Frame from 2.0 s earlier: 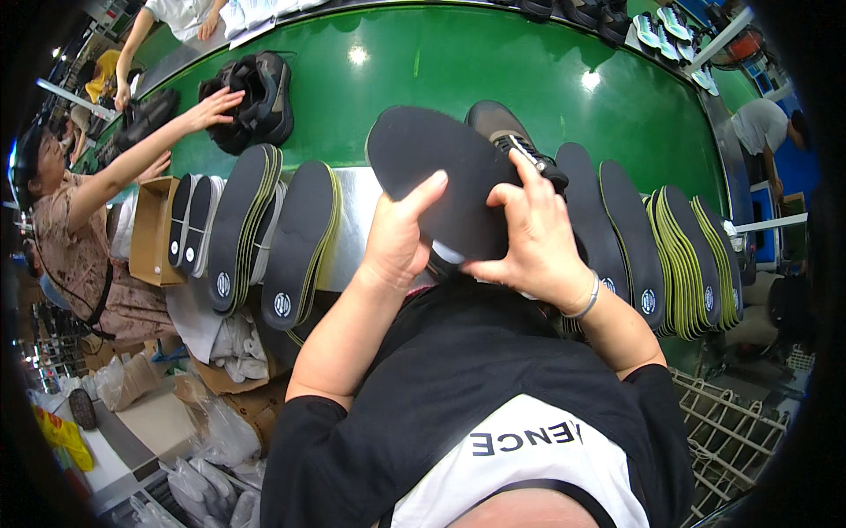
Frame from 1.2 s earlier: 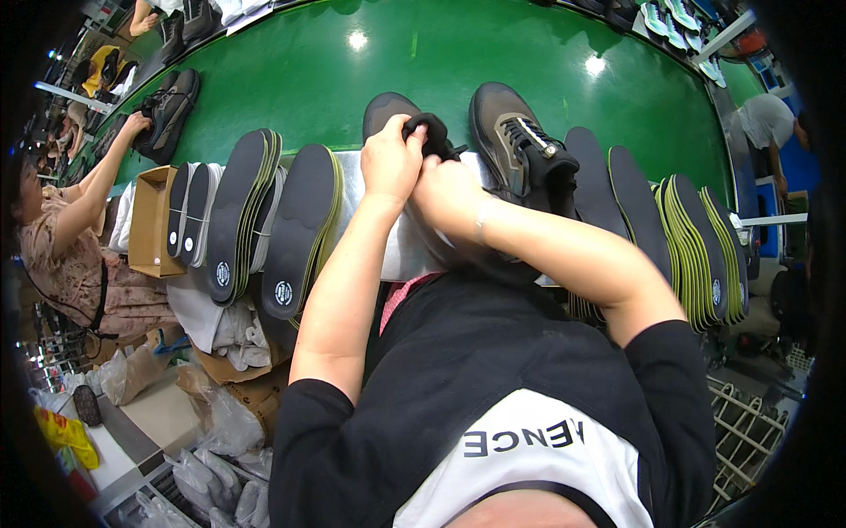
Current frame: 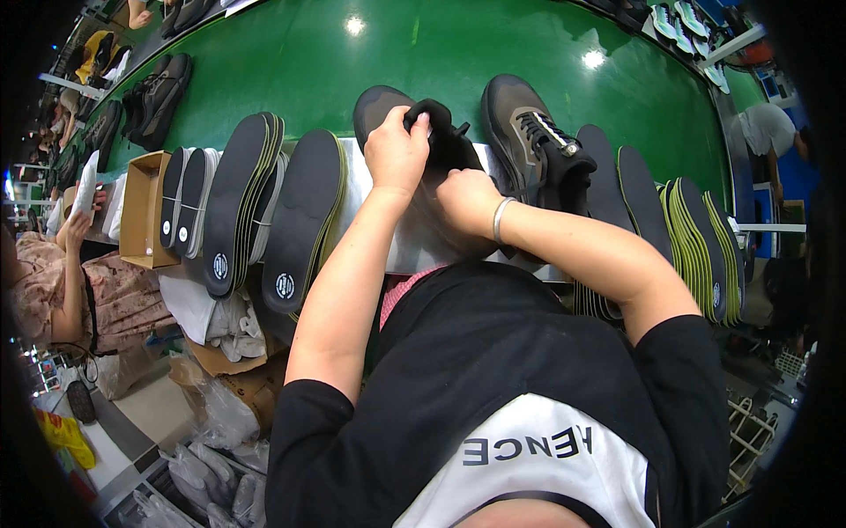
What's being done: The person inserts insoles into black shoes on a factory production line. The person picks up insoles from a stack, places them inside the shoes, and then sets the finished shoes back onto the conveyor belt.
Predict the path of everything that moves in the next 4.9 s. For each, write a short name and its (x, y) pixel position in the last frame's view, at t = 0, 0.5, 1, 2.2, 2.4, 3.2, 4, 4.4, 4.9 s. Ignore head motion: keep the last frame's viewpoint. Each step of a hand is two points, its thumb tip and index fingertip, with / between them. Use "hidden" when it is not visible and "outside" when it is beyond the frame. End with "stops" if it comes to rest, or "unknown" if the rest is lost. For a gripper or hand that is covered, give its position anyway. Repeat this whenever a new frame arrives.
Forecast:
black and brown shoe: (430, 172) (430, 172) (433, 171) (414, 166) stops
black and brown shoe: (535, 152) (535, 152) (535, 152) (535, 152) (535, 152) (554, 167) (552, 164) (535, 165) (534, 171)
black insole with yellow-green underside: (443, 185) (447, 184) (464, 203) hidden hidden (474, 216) stops
black insole with yellow-green underside: hidden hidden hidden (388, 111) (450, 96) (657, 206) (641, 285) (547, 242) (560, 227)
left hand: (424, 112)/(412, 112) (426, 114)/(415, 114) (434, 116)/(415, 103) (474, 193)/(450, 151) (553, 234)/(544, 166) (537, 190)/(524, 136) (553, 147)/(563, 135) (546, 143)/(540, 138) (547, 145)/(539, 138)
right hand: (455, 205)/(455, 201) (458, 209)/(454, 202) (482, 251)/(485, 228) (461, 231)/(475, 144) (501, 218)/(530, 131) (671, 223)/(653, 223) (637, 284)/(624, 270) (529, 215)/(541, 212) (569, 254)/(582, 251)

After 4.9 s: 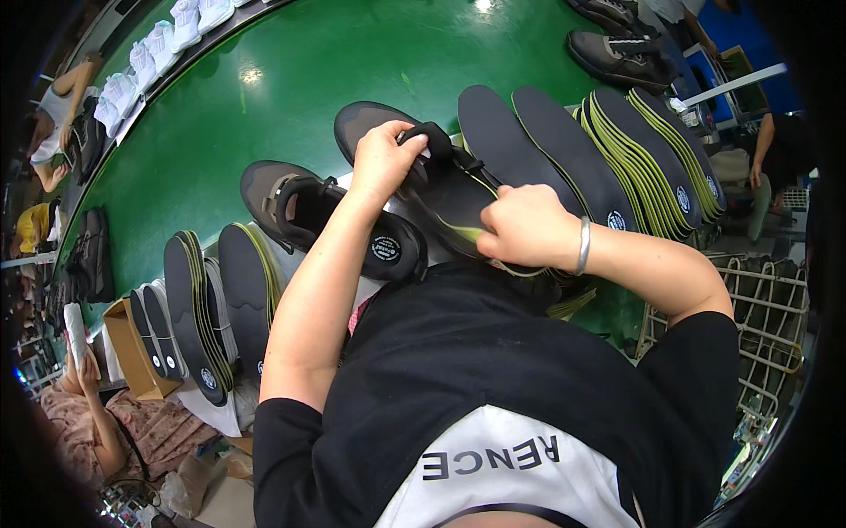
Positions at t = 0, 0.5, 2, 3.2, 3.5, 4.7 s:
black insole with yellow-green underside: (469, 218) (447, 213) (453, 206) (465, 225) (452, 192) (438, 208)
left hand: (424, 139)/(416, 133) (424, 139)/(415, 133) (422, 140)/(415, 133) (416, 125)/(426, 134) (417, 130)/(417, 129) (408, 159)/(390, 116)
right hand: (489, 242)/(506, 229) (448, 246)/(484, 209) (469, 254)/(468, 239) (411, 195)/(410, 188) (442, 225)/(439, 219) (417, 144)/(418, 146)

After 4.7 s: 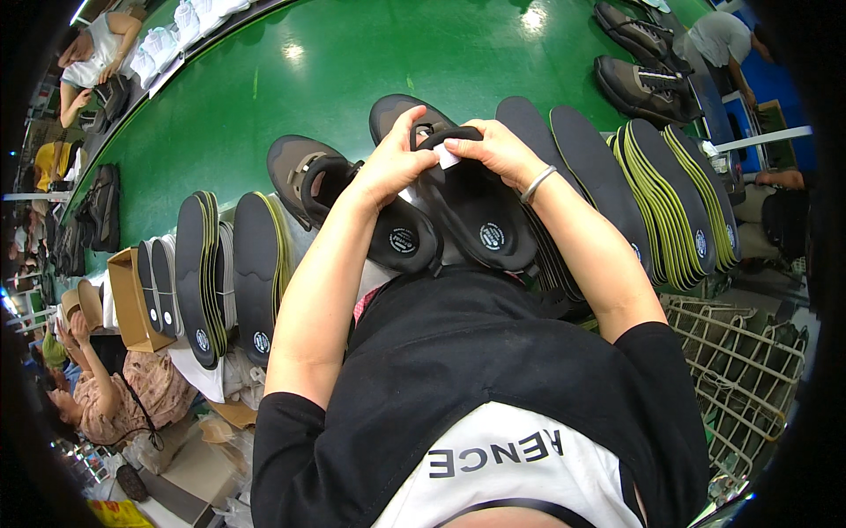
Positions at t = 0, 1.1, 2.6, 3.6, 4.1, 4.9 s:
black and brown shoe: (337, 198) (345, 165) (199, 133) stops
black and brown shoe: (452, 182) (444, 142) (249, 98) stops
black and brown shoe: (644, 91) (644, 91) (626, 97) (621, 86) (614, 87) outside
black and brown shoe: (638, 36) (638, 36) (638, 36) (630, 41) (628, 42) outside
left hand: (436, 158)/(424, 113) (403, 162)/(383, 161) (444, 242)/(419, 189) unknown
right hand: (447, 144)/(448, 146) (436, 122)/(435, 109) (681, 101)/(683, 85) (662, 87)/(672, 70) (660, 94)/(669, 75) (493, 12)/(488, 3)

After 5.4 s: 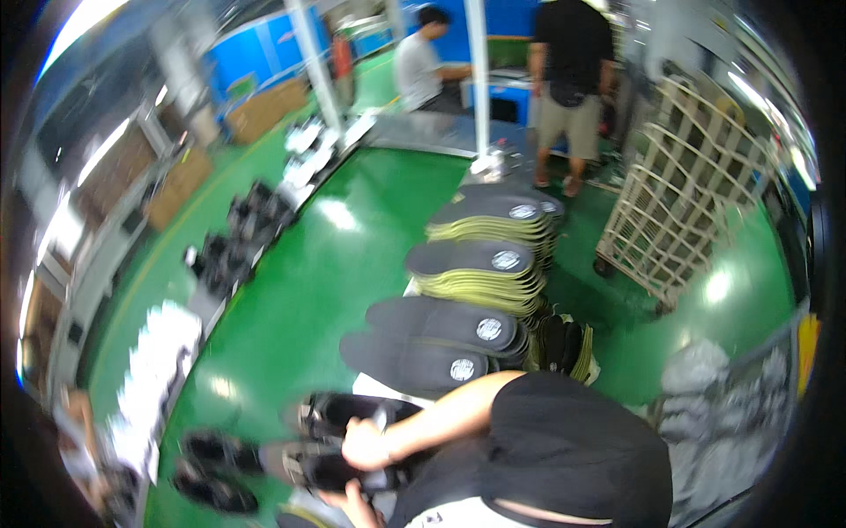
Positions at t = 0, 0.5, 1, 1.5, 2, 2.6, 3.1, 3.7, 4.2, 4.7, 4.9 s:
black and brown shoe: (324, 465) (345, 447) (326, 453) (331, 450) (327, 449) (328, 447) (329, 445) (328, 451) (329, 452) (309, 440) (333, 451)
black and brown shoe: (346, 416) (336, 429) (317, 433) stops
left hand: (343, 472)/(314, 460) (354, 464)/(324, 460) (339, 447)/(295, 442) (336, 439)/(303, 433) (337, 445)/(305, 436) (338, 443)/(306, 436) (337, 440)/(306, 433) (338, 452)/(304, 443) unknown
right hand: (363, 459)/(366, 452) (323, 426)/(336, 437) (347, 437)/(305, 421) (330, 422)/(304, 416) (332, 428)/(305, 421) (334, 427)/(307, 418) (335, 421)/(306, 413) (339, 435)/(309, 426) (344, 436)/(310, 425) (341, 422)/(311, 412) (338, 424)/(306, 416)

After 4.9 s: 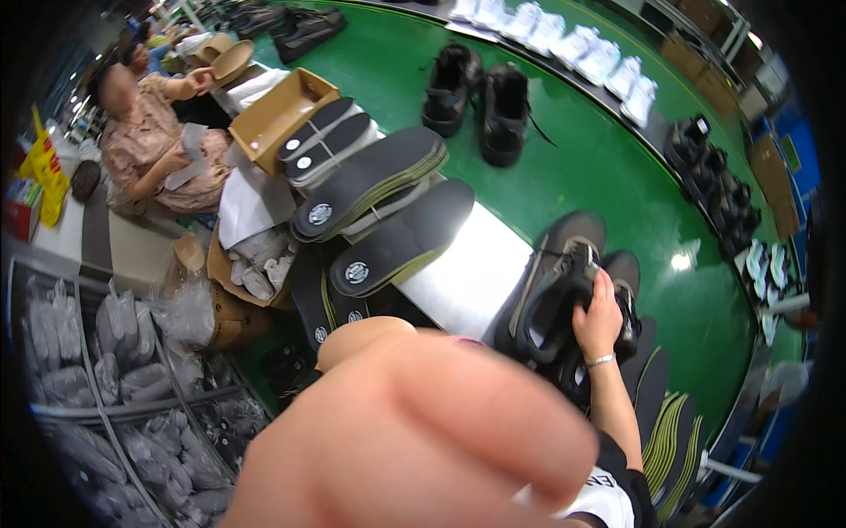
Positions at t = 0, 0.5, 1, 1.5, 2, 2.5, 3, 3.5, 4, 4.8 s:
black and brown shoe: (553, 288) (557, 293) (564, 289) (560, 291) (559, 290) (548, 276) stops
black and brown shoe: (621, 306) (621, 306) (621, 306) (621, 306) (621, 306) (600, 322) (599, 325) (612, 311) stops
black insole with yellow-green underside: (366, 178) (366, 178) (366, 178) (366, 178) (366, 178) (366, 178) (363, 171) (530, 198) (642, 287) (601, 356)
left hand: outside outside/(530, 527) (559, 290)/(582, 247) (572, 255)/(571, 226) (568, 256)/(569, 228) (537, 247)/(541, 216) (342, 206)/(318, 174) (524, 247)/(512, 208) (593, 420)/(621, 370) (574, 262)/(583, 249)
right hand: (583, 303)/(599, 270) (580, 306)/(601, 273) (579, 291)/(587, 276) (582, 265)/(575, 265) (581, 265)/(574, 266) (587, 372)/(597, 353) (570, 384)/(576, 373) (611, 354)/(621, 326) (634, 345)/(653, 318) (603, 404)/(611, 395)

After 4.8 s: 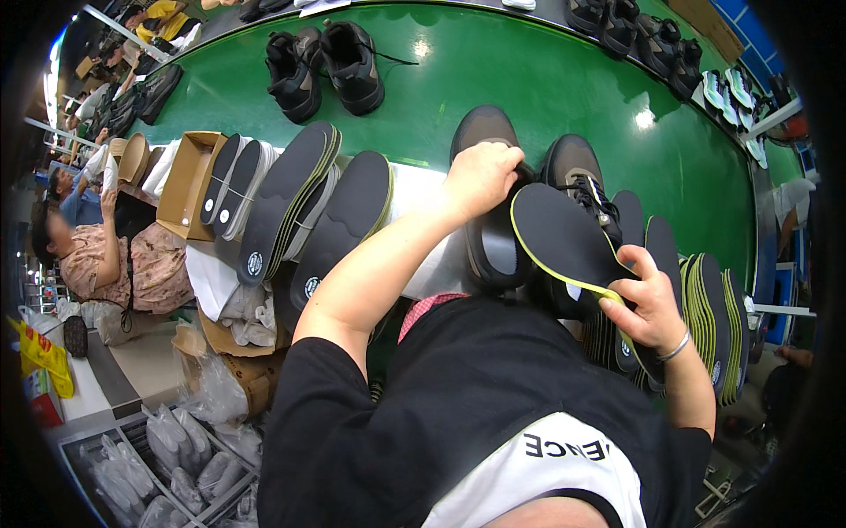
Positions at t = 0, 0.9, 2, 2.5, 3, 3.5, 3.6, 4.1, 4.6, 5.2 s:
black and brown shoe: (352, 66) (349, 72) (385, 72) (414, 96) (431, 116) (428, 122) (427, 121) (422, 123) (339, 48) (334, 43)
black and brown shoe: (489, 198) (505, 205) stops
black insole with yellow-green underside: (582, 257) (573, 277) (573, 277) (562, 265) (561, 259) (664, 222) (664, 192) (623, 182) (624, 217) (579, 222)
left hand: (510, 173)/(513, 157) (335, 32)/(332, 29) (387, 22)/(392, 31) (437, 45)/(437, 55) (456, 67)/(456, 82) (451, 90)/(452, 98) (454, 90)/(455, 101) (448, 89)/(451, 100) outside (504, 171)/(510, 116)
right hand: (606, 308)/(612, 294) (571, 329)/(589, 305) (568, 323)/(589, 297) (560, 313)/(582, 290) (560, 306)/(581, 282) (683, 261)/(649, 203) (693, 266)/(651, 182) (664, 231)/(611, 167) (659, 251)/(619, 205) (612, 283)/(620, 266)

